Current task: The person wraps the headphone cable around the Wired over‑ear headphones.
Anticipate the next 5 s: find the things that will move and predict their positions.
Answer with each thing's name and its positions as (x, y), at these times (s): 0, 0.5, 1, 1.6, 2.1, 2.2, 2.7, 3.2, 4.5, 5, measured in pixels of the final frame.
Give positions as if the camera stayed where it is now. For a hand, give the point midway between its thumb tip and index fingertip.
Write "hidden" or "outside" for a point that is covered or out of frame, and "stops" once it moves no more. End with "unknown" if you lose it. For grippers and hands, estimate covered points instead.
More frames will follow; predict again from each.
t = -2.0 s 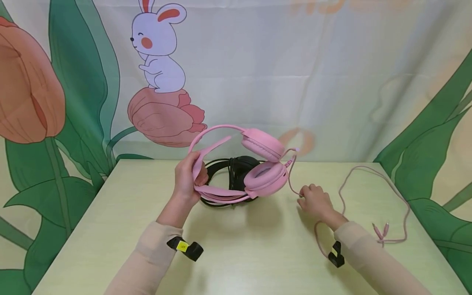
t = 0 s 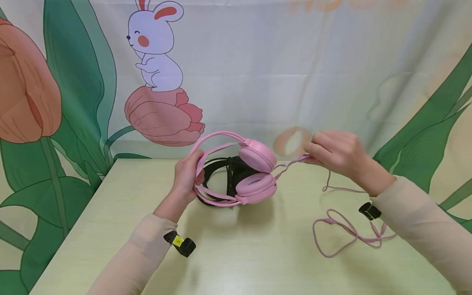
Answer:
pink over-ear headphones: (237, 170) (245, 172) (253, 184) (249, 177) (252, 183) (253, 184) (264, 196) (268, 209) (266, 204) (265, 194)
pink headphone cable: (332, 190) (329, 204) (328, 212) (330, 212) (331, 210) (331, 210) (330, 211) (330, 211) (332, 212) (330, 206)
left hand: (201, 157) (215, 155) (224, 163) (221, 160) (222, 164) (223, 165) (233, 169) (239, 178) (223, 179) (218, 171)
right hand: (292, 152) (253, 167) (248, 167) (260, 156) (263, 140) (264, 142) (249, 160) (252, 148) (275, 146) unknown

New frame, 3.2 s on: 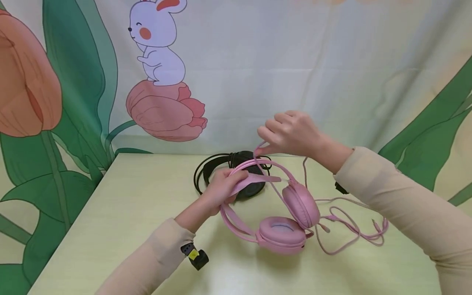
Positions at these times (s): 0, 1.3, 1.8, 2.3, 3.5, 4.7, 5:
pink over-ear headphones: (271, 206) (269, 202) (269, 191) (268, 177) (245, 159) (230, 150) (228, 152)
pink headphone cable: (336, 210) (336, 211) (334, 204) (333, 198) (327, 215) (324, 205) (328, 202)
left hand: (242, 174) (226, 176) (221, 168) (217, 161) (198, 155) (193, 146) (195, 145)
right hand: (256, 144) (278, 143) unknown

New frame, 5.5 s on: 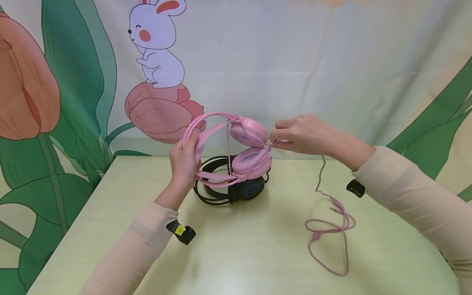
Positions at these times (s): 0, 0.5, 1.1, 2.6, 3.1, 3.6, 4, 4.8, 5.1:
pink over-ear headphones: (230, 150) (238, 155) (248, 158) (266, 177) (267, 159) (258, 143) (242, 138) (230, 138) (225, 140)
pink headphone cable: (324, 195) (323, 186) (313, 177) (316, 227) (305, 216) (295, 207) (286, 211) (289, 214) (298, 215)
left hand: (197, 142) (208, 142) (216, 141) (218, 153) (210, 143) (204, 138) (194, 138) (189, 139) (185, 142)
right hand: (266, 146) (276, 130) (284, 100) (270, 129) unknown

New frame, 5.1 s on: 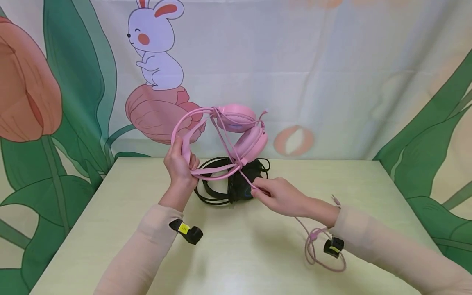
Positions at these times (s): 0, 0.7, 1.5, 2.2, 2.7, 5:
pink over-ear headphones: (223, 141) (218, 134) (224, 145) (242, 161) (250, 173) (252, 149)
pink headphone cable: (295, 216) (311, 201) (318, 184) (312, 182) (310, 186) (265, 183)
left hand: (183, 143) (181, 138) (193, 140) (213, 149) (220, 158) (199, 148)
right hand: (248, 190) (270, 177) (275, 142) (279, 126) (280, 131) (240, 170)

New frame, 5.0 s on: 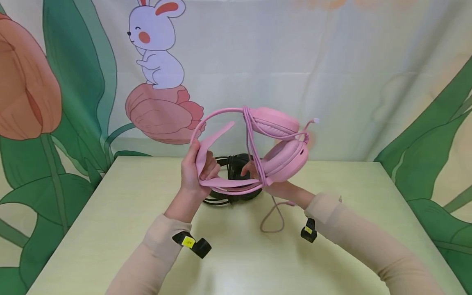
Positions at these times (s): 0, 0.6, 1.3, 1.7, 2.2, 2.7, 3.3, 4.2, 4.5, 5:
pink over-ear headphones: (253, 150) (235, 146) (220, 140) (216, 147) (211, 151) (223, 156) (246, 172) (255, 194) (259, 196) (272, 187)
pink headphone cable: (265, 184) (251, 174) (242, 170) (246, 175) (264, 150) (268, 140) (274, 143) (275, 164) (277, 171) (277, 184)
left hand: (199, 148) (188, 147) (180, 143) (182, 145) (181, 146) (190, 148) (214, 157) (217, 169) (219, 171) (222, 165)
right hand: (240, 171) (237, 180) (246, 189) (253, 187) (275, 149) (277, 127) (280, 119) (285, 127) (282, 139) (267, 151)

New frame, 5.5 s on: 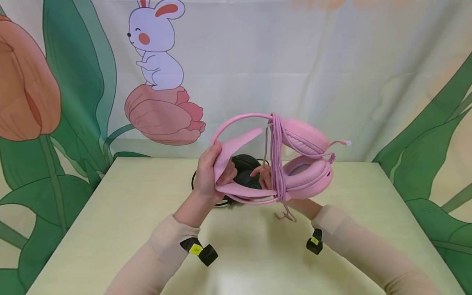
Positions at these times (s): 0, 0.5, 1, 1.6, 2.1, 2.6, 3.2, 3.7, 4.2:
pink over-ear headphones: (274, 160) (257, 151) (247, 147) (230, 145) (234, 154) (236, 163) (245, 169) (247, 174) (250, 176)
pink headphone cable: (277, 162) (264, 155) (254, 153) (237, 152) (241, 155) (247, 160) (254, 168) (256, 172) (259, 175)
left hand: (219, 150) (213, 145) (204, 145) (193, 145) (199, 149) (204, 153) (213, 158) (214, 161) (218, 163)
right hand: (249, 171) (250, 185) (245, 186) (255, 190) (263, 182) (266, 158) (263, 156) (253, 160) (249, 165)

